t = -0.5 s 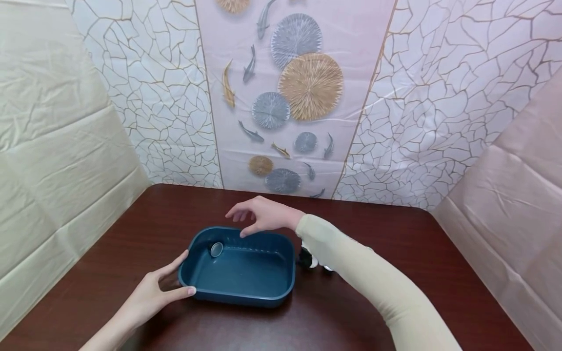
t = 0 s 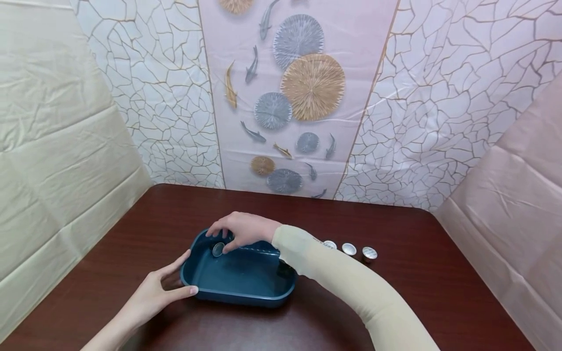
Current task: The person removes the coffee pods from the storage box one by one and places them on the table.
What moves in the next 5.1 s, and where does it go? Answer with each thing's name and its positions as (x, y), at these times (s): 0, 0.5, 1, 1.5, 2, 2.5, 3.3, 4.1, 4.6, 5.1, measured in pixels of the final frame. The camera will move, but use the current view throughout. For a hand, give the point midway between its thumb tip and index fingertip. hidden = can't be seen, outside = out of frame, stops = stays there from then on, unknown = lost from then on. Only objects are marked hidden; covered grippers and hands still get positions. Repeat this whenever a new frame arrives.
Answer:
dark coffee pod with silver foil lid: (218, 250) (218, 250) (215, 252) (216, 255) (216, 257) (217, 256) (220, 245) (248, 235) (275, 233) (302, 242)
right hand: (221, 243) (220, 252) (221, 254) (221, 257) (220, 258) (220, 258) (224, 245) (252, 235) (278, 232) (305, 242)

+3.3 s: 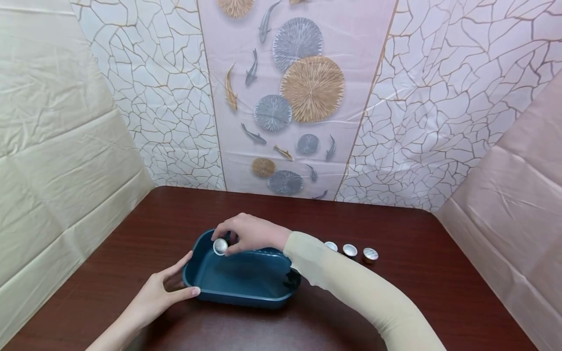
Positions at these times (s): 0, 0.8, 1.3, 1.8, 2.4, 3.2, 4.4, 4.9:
dark coffee pod with silver foil lid: (220, 247) (249, 236) (275, 234) (303, 243) (328, 254) (362, 256) (374, 270) (375, 271)
right hand: (225, 246) (252, 236) (278, 233) (306, 243) (330, 253) (363, 256) (377, 269) (377, 271)

